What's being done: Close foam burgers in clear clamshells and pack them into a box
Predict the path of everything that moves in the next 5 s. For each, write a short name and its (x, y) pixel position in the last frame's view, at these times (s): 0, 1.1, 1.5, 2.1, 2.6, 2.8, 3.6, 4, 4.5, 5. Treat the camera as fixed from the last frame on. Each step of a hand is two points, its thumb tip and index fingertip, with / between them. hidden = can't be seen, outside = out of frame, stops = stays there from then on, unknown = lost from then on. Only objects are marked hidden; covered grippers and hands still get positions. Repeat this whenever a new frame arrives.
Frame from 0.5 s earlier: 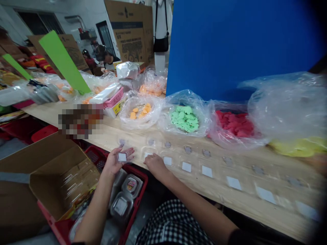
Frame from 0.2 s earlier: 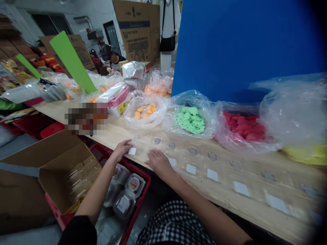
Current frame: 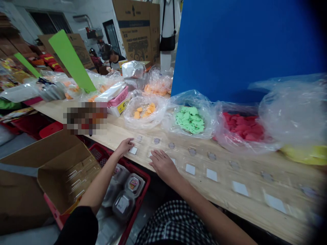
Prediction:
stack of clear clamshells: hidden (118, 172) (109, 165) (111, 172) (98, 166) (98, 165) (101, 163) (104, 164) (104, 164) hidden
clear plastic clamshell: hidden hidden hidden hidden (112, 141) (120, 140) (115, 143) (115, 143) (115, 143) hidden
left hand: (135, 146)/(135, 140) (124, 181)/(117, 161) (117, 171)/(108, 156) (106, 152)/(114, 150) (90, 149)/(102, 151) (89, 150)/(101, 150) (95, 145)/(105, 146) (97, 145)/(106, 147) (98, 146)/(109, 148) unknown
right hand: (151, 163)/(150, 159) (157, 178)/(154, 176) (152, 181)/(149, 179) (118, 191)/(113, 186) (112, 149)/(113, 149) (116, 149)/(116, 149) (97, 183)/(99, 172) (116, 158)/(113, 154) (105, 177)/(104, 174) (123, 162)/(120, 162)

